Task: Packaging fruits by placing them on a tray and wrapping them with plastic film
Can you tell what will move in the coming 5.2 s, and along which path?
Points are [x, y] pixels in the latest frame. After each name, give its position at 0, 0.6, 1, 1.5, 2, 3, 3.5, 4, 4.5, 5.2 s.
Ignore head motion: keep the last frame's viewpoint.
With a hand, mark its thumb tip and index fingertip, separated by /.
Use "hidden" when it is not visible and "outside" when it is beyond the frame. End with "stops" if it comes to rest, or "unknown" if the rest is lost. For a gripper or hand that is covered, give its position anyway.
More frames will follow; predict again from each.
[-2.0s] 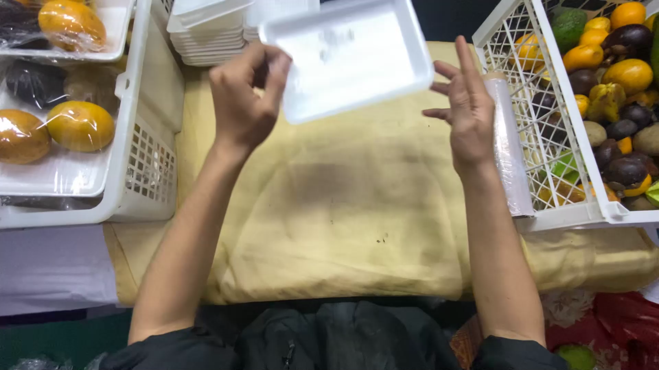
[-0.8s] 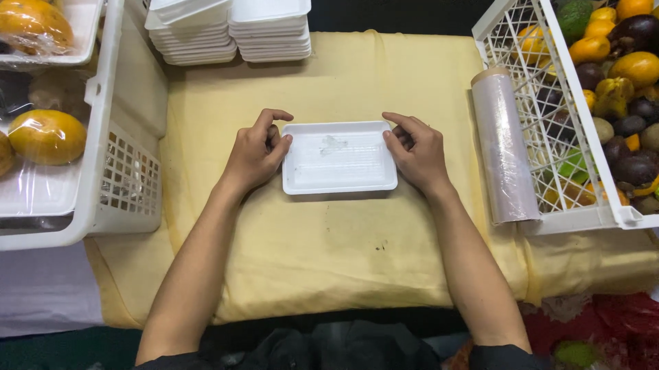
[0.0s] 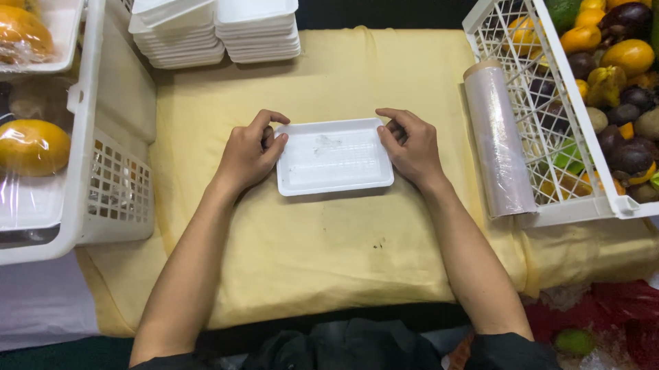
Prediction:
medium orange: [581, 39] [581, 39] [581, 39] [581, 39] [581, 39] [581, 39] [581, 39] [569, 41] outside [368, 87]
left hand: [282, 140]/[284, 126] [283, 139]/[287, 124] [282, 139]/[286, 123] [282, 139]/[284, 123] [282, 138]/[285, 123] [280, 128]/[283, 116] [276, 132]/[278, 120] [282, 132]/[286, 119] [445, 123]/[461, 79] [369, 128]/[357, 61]
right hand: [382, 128]/[379, 113] [381, 126]/[382, 110] [382, 125]/[381, 109] [386, 122]/[385, 108] [430, 165]/[422, 155] [618, 26]/[628, 12] [566, 57]/[577, 20] [582, 43]/[584, 27] [581, 23]/outside [397, 124]/[401, 69]

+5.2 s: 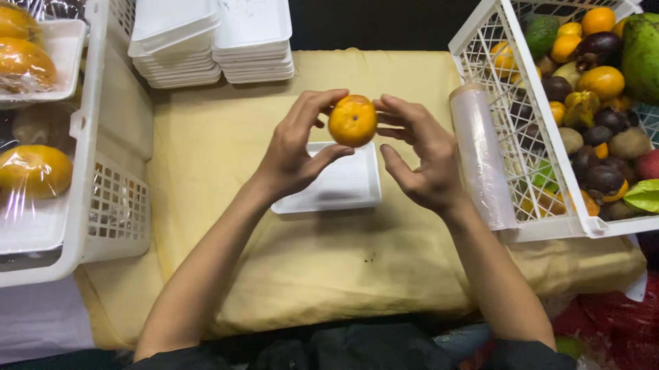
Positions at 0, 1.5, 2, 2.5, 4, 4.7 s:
medium orange: [352, 120] [298, 156] [304, 158] [300, 155] [290, 158] [295, 156]
small blemished orange: hidden hidden hidden outside [324, 150] [327, 153]
left hand: [357, 148]/[345, 89] [298, 179]/[289, 135] [306, 177]/[307, 138] [375, 181]/[382, 139] [300, 177]/[303, 136] [307, 177]/[304, 134]
right hand: [382, 145]/[385, 97] [633, 106]/[645, 84] unknown

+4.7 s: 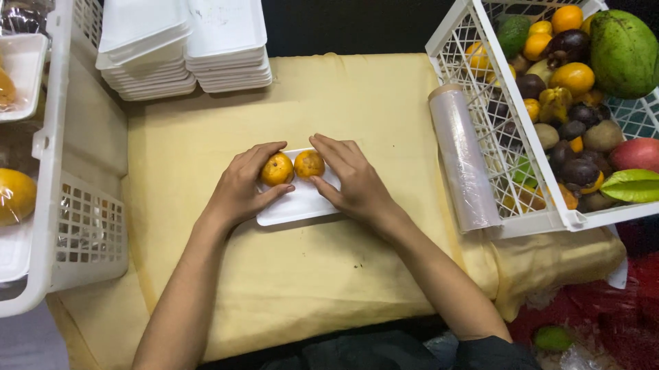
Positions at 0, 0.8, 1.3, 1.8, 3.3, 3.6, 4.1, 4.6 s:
large orange: [480, 59] [480, 59] [484, 71] [565, 11] [340, 179] stops
left hand: [291, 189]/[285, 146] [296, 191]/[290, 141] [406, 168]/[414, 123] [435, 153]/[439, 101] [310, 184]/[315, 151] [313, 187]/[317, 150] [325, 193]/[327, 145] [378, 200]/[383, 161]
right hand: [314, 178]/[309, 141] [505, 74]/[498, 36] [505, 42]/[507, 68] [543, 13]/outside [338, 198]/[340, 153] [346, 195]/[343, 149] [630, 55]/[640, 23] [526, 123]/[529, 121]

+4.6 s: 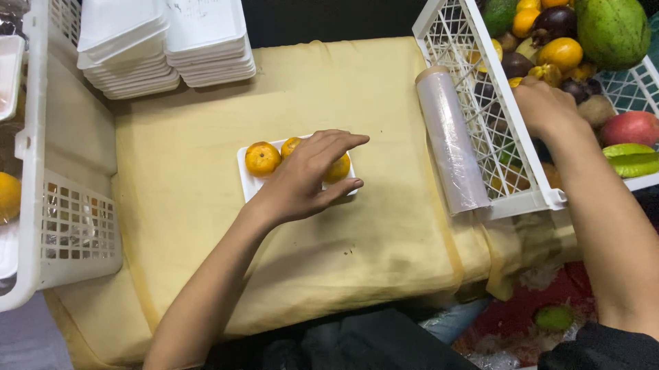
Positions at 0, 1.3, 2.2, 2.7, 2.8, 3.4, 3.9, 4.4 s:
small dark purple fruit: hidden [303, 161] [280, 194] [271, 189] [270, 192] [262, 194] [254, 196] [254, 196]
roll of plastic film: [451, 141] [451, 141] [440, 152] [422, 143] [415, 139] [356, 150] [350, 137] [361, 119]
left hand: [360, 182]/[364, 142] [312, 178]/[309, 140] [281, 208]/[284, 176] [287, 193]/[285, 164] [302, 189]/[301, 163] [316, 129]/[320, 137] [307, 156]/[309, 157] [331, 155]/[330, 158]
right hand: [514, 99]/[518, 98] [320, 167]/[315, 133] [448, 138]/[445, 118] [418, 137]/[439, 105] [423, 136]/[433, 97] [366, 156]/[378, 105] [341, 151]/[373, 87] [365, 127]/[385, 71]

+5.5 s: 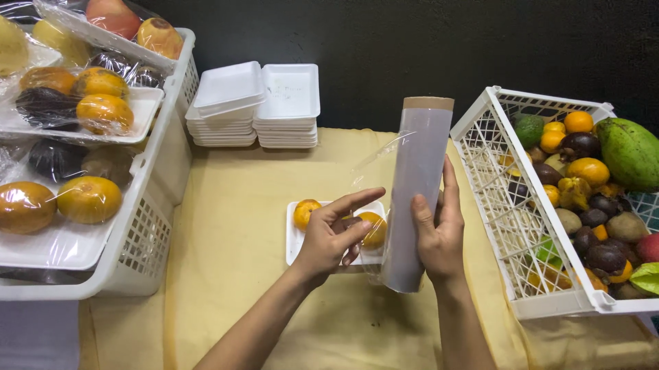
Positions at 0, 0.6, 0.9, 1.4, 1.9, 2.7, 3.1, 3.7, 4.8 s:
roll of plastic film: [416, 193] [430, 216] [428, 214] [427, 205] [425, 205] [415, 199] [399, 199] [395, 199] [415, 202]
left hand: [370, 223]/[376, 189] [334, 232]/[344, 180] [303, 224]/[309, 170] [260, 224]/[265, 174] [247, 204]/[256, 169] [251, 225]/[256, 189] [256, 247]/[267, 216] [389, 263]/[380, 259] [376, 276]/[364, 246]
right hand: [418, 196]/[446, 156] [421, 232]/[417, 208] [423, 232]/[419, 205] [423, 220]/[418, 190] [424, 193]/[416, 182] [407, 183]/[411, 166] [390, 184]/[404, 164] [388, 184]/[400, 165] [409, 187]/[424, 152]

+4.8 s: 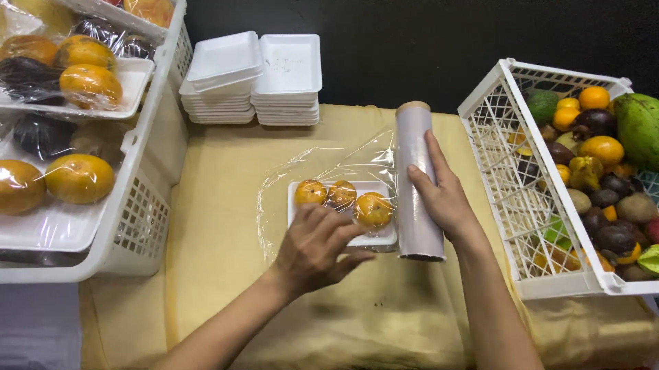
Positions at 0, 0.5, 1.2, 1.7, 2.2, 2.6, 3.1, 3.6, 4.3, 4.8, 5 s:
roll of plastic film: [417, 182] [420, 189] [413, 189] [408, 195] [401, 191] [397, 190] [402, 191] [426, 185] [452, 195] [460, 202] [461, 202]
left hand: [376, 258]/[363, 227] [397, 239]/[388, 240] [383, 251]/[387, 245] [401, 272]/[410, 268] [398, 239]/[400, 235] [393, 247]/[389, 248] [276, 192]/[261, 187] [220, 158]/[223, 158] [203, 182]/[222, 159] [203, 197]/[217, 171] [203, 213]/[225, 179]
right hand: [411, 166]/[428, 129] [413, 172]/[432, 132] [397, 181]/[411, 137] [392, 188]/[402, 145] [387, 184]/[395, 145] [386, 184]/[413, 139] [391, 184]/[418, 153] [408, 187]/[425, 156] [434, 202]/[441, 165] [455, 197]/[474, 158] [448, 197]/[469, 162]

